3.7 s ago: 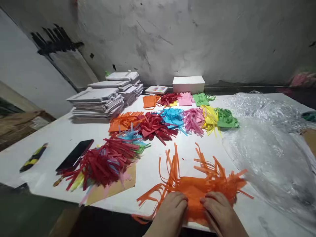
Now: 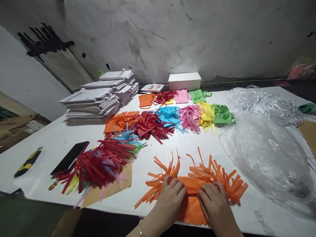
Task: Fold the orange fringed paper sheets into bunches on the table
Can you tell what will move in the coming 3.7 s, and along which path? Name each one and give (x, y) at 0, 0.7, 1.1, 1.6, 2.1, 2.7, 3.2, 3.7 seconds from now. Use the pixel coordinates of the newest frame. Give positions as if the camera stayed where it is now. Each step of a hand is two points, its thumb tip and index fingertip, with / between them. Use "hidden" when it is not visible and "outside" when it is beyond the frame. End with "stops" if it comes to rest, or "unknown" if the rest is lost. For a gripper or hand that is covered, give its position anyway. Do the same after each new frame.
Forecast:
orange fringed paper sheet: (192, 190) (191, 187) (194, 187) (188, 185) (191, 188) (191, 187) (188, 178) (185, 146)
left hand: (183, 192)/(186, 195) (182, 181)/(182, 183) (185, 187)/(185, 192) (184, 187)/(185, 191) (184, 190)/(182, 192) (187, 189)/(185, 192) (193, 204)/(193, 203) (194, 210)/(198, 195)
right hand: (201, 194)/(196, 195) (198, 190)/(195, 188) (207, 182)/(200, 178) (194, 191)/(189, 192) (200, 192)/(196, 195) (198, 191)/(193, 195) (198, 176)/(192, 181) (191, 135)/(190, 137)

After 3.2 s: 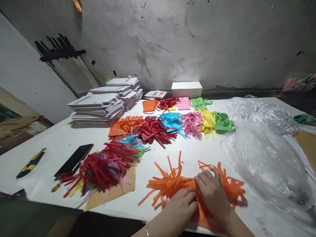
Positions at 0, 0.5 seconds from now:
orange fringed paper sheet: (192, 182) (190, 150)
left hand: (196, 209)/(196, 208) (197, 216)/(201, 201)
right hand: (201, 180)/(196, 186) (195, 140)/(194, 142)

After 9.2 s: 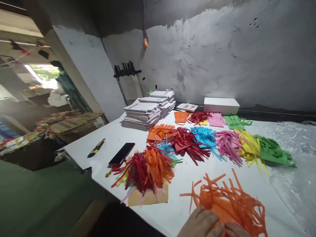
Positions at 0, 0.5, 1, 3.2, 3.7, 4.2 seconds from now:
orange fringed paper sheet: (225, 211) (233, 236) (232, 233) (203, 214) (229, 232) outside
left hand: (218, 232)/(219, 224) outside/(225, 224) outside outside (203, 232)/(214, 227) unknown

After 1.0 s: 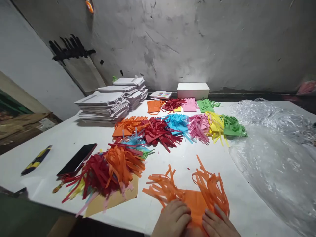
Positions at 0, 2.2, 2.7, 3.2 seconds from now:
orange fringed paper sheet: (196, 207) (174, 198) (188, 211) (202, 231)
left hand: (191, 220)/(193, 221) (191, 218)/(191, 217) (165, 220)/(176, 211) unknown
right hand: (210, 229)/(202, 223) (175, 202)/(172, 204) (218, 228)/(201, 210) outside/(219, 228)

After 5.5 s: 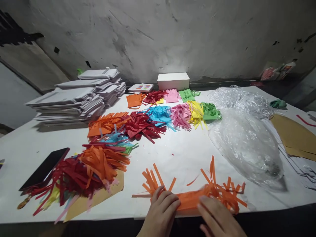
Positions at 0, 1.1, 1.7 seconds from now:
orange fringed paper sheet: (189, 200) (181, 197) (187, 203)
left hand: (175, 205)/(183, 204) (172, 196)/(175, 193) (173, 205)/(178, 208)

